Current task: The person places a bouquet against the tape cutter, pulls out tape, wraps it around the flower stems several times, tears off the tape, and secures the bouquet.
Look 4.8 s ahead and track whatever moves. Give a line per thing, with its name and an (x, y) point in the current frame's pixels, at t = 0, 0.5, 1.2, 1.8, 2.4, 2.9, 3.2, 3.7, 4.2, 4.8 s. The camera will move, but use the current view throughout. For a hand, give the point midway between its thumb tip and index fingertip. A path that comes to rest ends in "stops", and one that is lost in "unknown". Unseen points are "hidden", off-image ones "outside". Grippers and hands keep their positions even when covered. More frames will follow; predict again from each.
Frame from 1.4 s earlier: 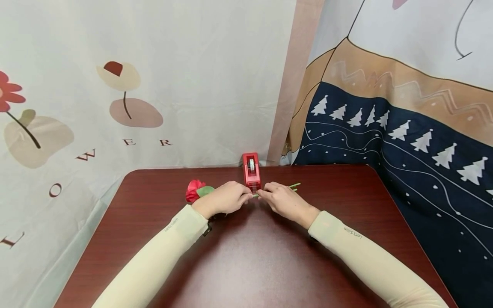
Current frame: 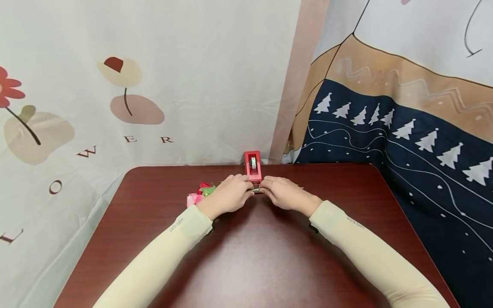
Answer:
bouquet of red and pink roses: (214, 192) (216, 191) (217, 183) (216, 185) stops
left hand: (247, 194) (248, 192) (245, 191) (245, 192) (246, 202) stops

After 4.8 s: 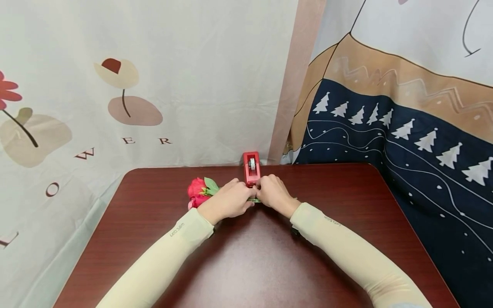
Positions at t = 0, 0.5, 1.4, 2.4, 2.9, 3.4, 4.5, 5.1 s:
bouquet of red and pink roses: (216, 189) (217, 187) (216, 173) (237, 154) (239, 145) (239, 149) (246, 142) (244, 140)
left hand: (245, 205) (245, 204) (241, 193) (245, 180) (248, 172) (247, 179) stops
right hand: (250, 191) (255, 190) (258, 196) (260, 180) (262, 180) (263, 186) (259, 185) (258, 184)

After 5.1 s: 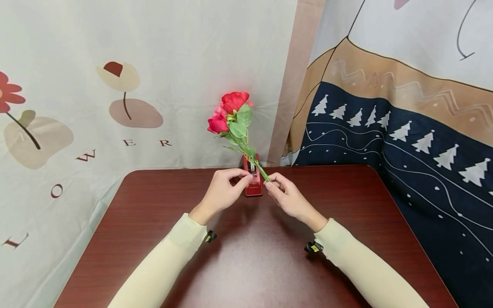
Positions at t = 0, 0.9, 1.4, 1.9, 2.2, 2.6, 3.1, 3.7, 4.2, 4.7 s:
bouquet of red and pink roses: (243, 142) (244, 141) (241, 143) (240, 140) (239, 143) (236, 147) (237, 149) (236, 149) (237, 149) (240, 149)

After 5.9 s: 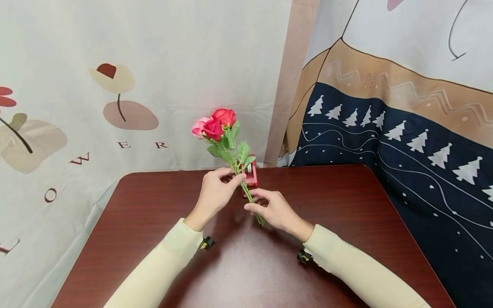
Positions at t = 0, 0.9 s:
bouquet of red and pink roses: (234, 164) (186, 189)
left hand: (235, 178) (177, 205)
right hand: (238, 202) (258, 198)

